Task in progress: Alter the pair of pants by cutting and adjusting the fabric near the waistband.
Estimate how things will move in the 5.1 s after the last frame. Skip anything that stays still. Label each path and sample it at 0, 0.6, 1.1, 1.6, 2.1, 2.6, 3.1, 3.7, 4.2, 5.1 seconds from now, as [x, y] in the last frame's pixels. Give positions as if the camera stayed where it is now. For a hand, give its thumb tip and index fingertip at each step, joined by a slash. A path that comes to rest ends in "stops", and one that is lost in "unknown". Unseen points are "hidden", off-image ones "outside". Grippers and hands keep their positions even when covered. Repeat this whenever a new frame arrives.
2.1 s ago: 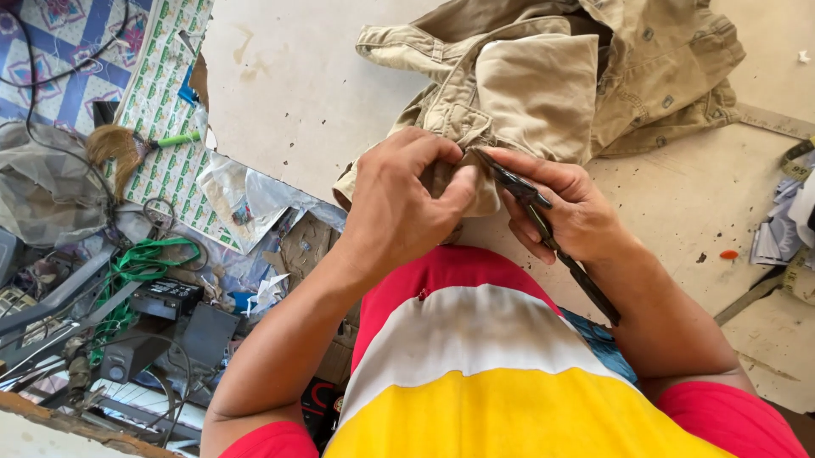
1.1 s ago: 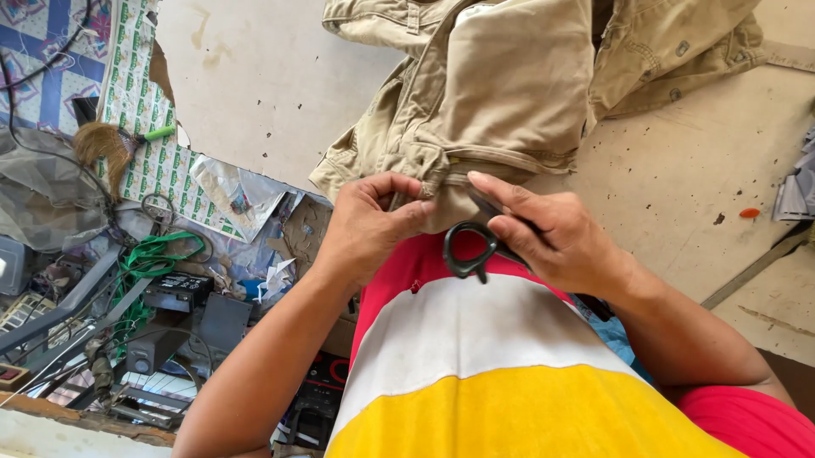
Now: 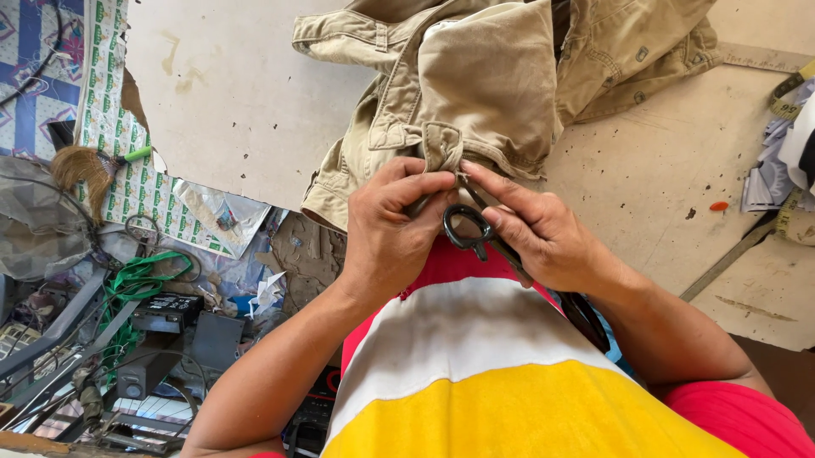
khaki pants: [490, 89] [480, 89] [475, 87] [470, 88] [469, 93] [475, 87] [492, 94] [494, 88] [493, 88] [527, 55]
black tailor's scissors: [522, 258] [497, 228] [535, 232] [528, 231] [524, 228] [540, 229] [608, 212] [629, 214] stops
left hand: [451, 191]/[455, 180] [444, 169]/[450, 147] [451, 166]/[452, 153] [443, 163]/[453, 155] [453, 163]/[461, 158] [414, 173]/[385, 134] [387, 193]/[381, 129] [398, 226]/[402, 238] [403, 191]/[404, 180] [477, 138]/[478, 54]
right hand: [495, 207]/[463, 165] [476, 171]/[450, 127] [494, 170]/[460, 139] [493, 174]/[457, 138] [488, 159]/[459, 128] [498, 168]/[463, 135] [591, 192]/[595, 170] [445, 188]/[438, 172] [500, 95]/[485, 144] [561, 96]/[543, 135]

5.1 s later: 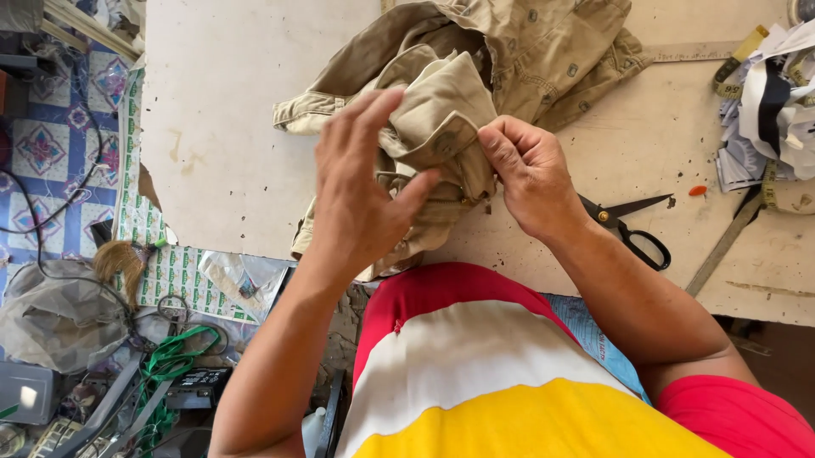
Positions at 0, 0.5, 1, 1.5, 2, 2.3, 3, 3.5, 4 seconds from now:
khaki pants: [452, 102] [458, 125] [462, 110] [451, 130] [456, 132] [462, 133] [465, 136] [469, 131] [464, 124]
black tailor's scissors: [606, 218] [606, 218] [606, 224] [573, 228] [527, 214] [531, 220] [526, 232] [534, 222] [538, 226]
left hand: [425, 172]/[405, 109] [393, 137]/[392, 146] [493, 166]/[485, 168] [450, 176]/[457, 154] [456, 181]/[477, 91] [456, 184]/[479, 82] [463, 179]/[493, 77] [479, 177]/[513, 56] [486, 161]/[475, 162]
right hand: [487, 127]/[482, 160] [531, 138]/[526, 126] [576, 234]/[593, 211] [552, 214]/[534, 185] [486, 194]/[483, 148] [491, 202]/[483, 155] [490, 201]/[478, 150] [500, 184]/[478, 140] [506, 176]/[495, 126]

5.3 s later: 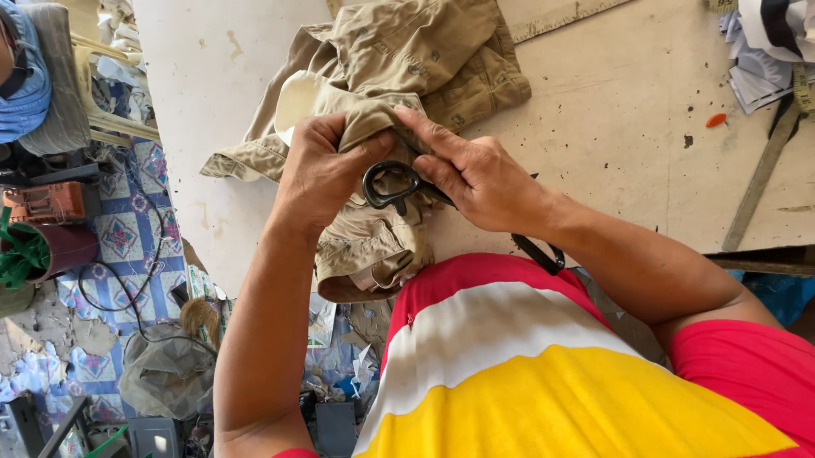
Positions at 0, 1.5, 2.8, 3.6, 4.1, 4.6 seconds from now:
black tailor's scissors: [458, 201] [461, 199] [458, 205] [462, 178] [457, 195] [465, 188]
left hand: [410, 140]/[382, 158] [425, 156]/[381, 175] [385, 134]/[389, 134] [402, 152]/[396, 163] [397, 139]/[396, 145] [402, 153]/[395, 162]
right hand: [422, 151]/[393, 102] [428, 153]/[398, 110] [416, 167]/[399, 104] [423, 151]/[402, 110] [421, 157]/[404, 108] [420, 150]/[400, 108]

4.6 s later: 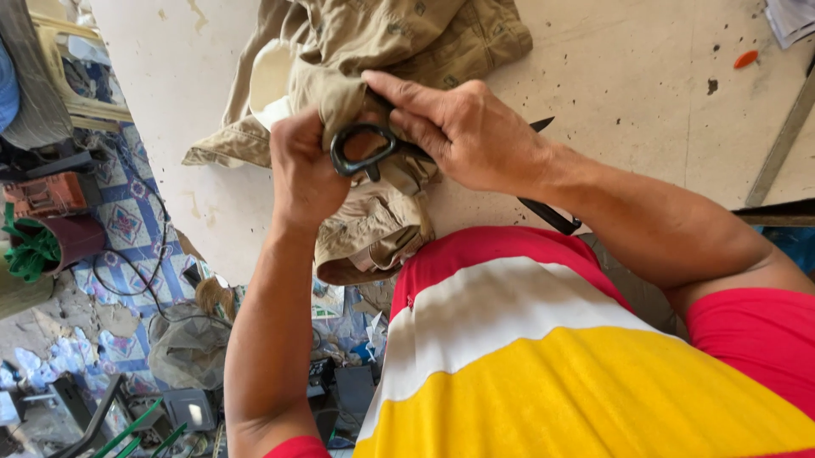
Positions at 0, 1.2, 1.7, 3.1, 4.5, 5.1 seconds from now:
khaki pants: [350, 92] [355, 93] [353, 95] [357, 89] [285, 112] [293, 107]
black tailor's scissors: [452, 163] [451, 174] [449, 163] [454, 172] [586, 94] [586, 94]
left hand: [379, 128]/[373, 138] [377, 114]/[373, 128] [375, 119]/[379, 134] [377, 118]/[375, 122] [279, 137]/[289, 160] [329, 193]/[326, 184]
right hand: [398, 123]/[370, 76] [401, 131]/[376, 76] [401, 123]/[375, 71] [407, 123]/[381, 74] [320, 170]/[328, 161] [372, 209]/[384, 199]

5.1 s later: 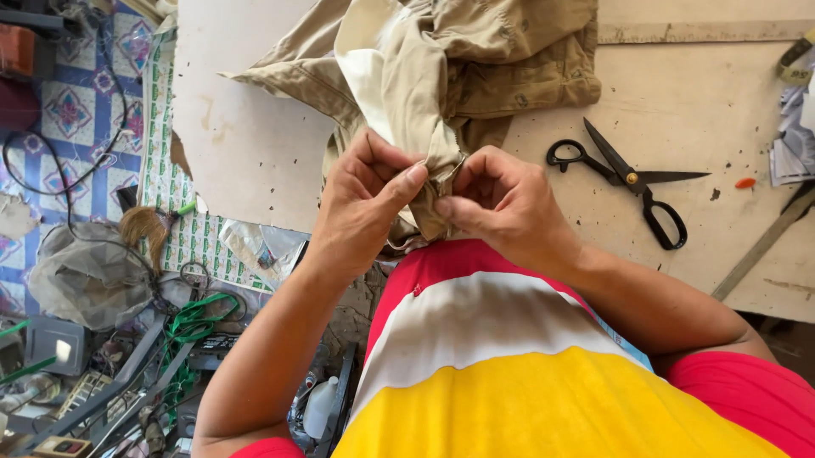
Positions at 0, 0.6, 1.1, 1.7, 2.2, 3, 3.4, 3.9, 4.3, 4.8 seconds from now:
khaki pants: [420, 83] [399, 101] [402, 103] [402, 109] [414, 93] [395, 90] [395, 108] [396, 112] [395, 118] [398, 125]
black tailor's scissors: [630, 179] [630, 179] [630, 179] [630, 179] [620, 161] [608, 199] [569, 211] [601, 215] [596, 220] [561, 208]
left hand: [423, 173]/[417, 164] [453, 205]/[451, 193] [478, 200]/[482, 191] [474, 210]/[478, 215] [426, 210]/[422, 202] [525, 125]/[527, 128] [534, 130]/[535, 138] [537, 136]/[541, 135] [533, 140]/[533, 152] [519, 149]/[520, 161]
right hand: [445, 204]/[456, 199] [462, 190]/[457, 184] [485, 191]/[484, 193] [481, 204]/[488, 211] [582, 156]/[610, 134] [604, 164]/[582, 144] [553, 160]/[548, 120] [571, 154]/[550, 158] [560, 162]/[538, 135] [541, 157]/[537, 127]

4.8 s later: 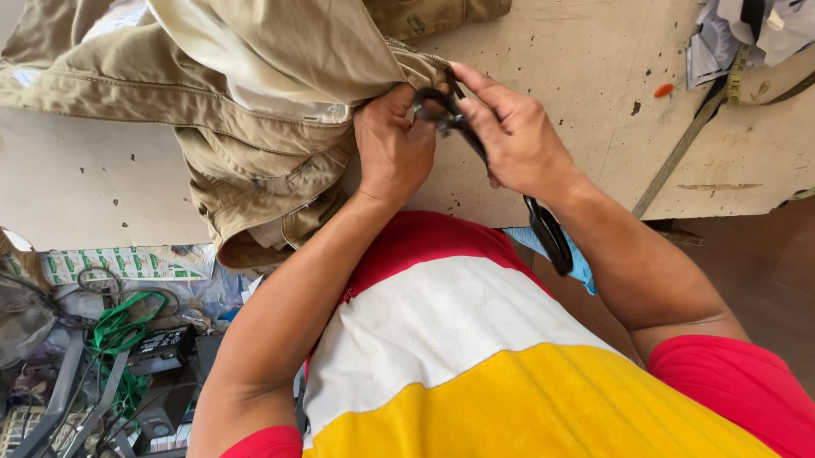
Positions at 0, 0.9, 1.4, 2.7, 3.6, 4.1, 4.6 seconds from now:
black tailor's scissors: [497, 165] [495, 148] [552, 168] [537, 182] [539, 176] [497, 173] [512, 182]
left hand: [437, 93]/[441, 109] [438, 91]/[437, 112] [442, 90]/[449, 84] [440, 91]/[448, 80] [451, 95]/[450, 101] [440, 97]/[439, 120] [443, 94]/[402, 136]
right hand: [466, 102]/[455, 59] [459, 100]/[447, 61] [496, 98]/[461, 99] [489, 105]/[455, 74] [497, 106]/[464, 94] [466, 110]/[450, 69] [477, 116]/[454, 74]

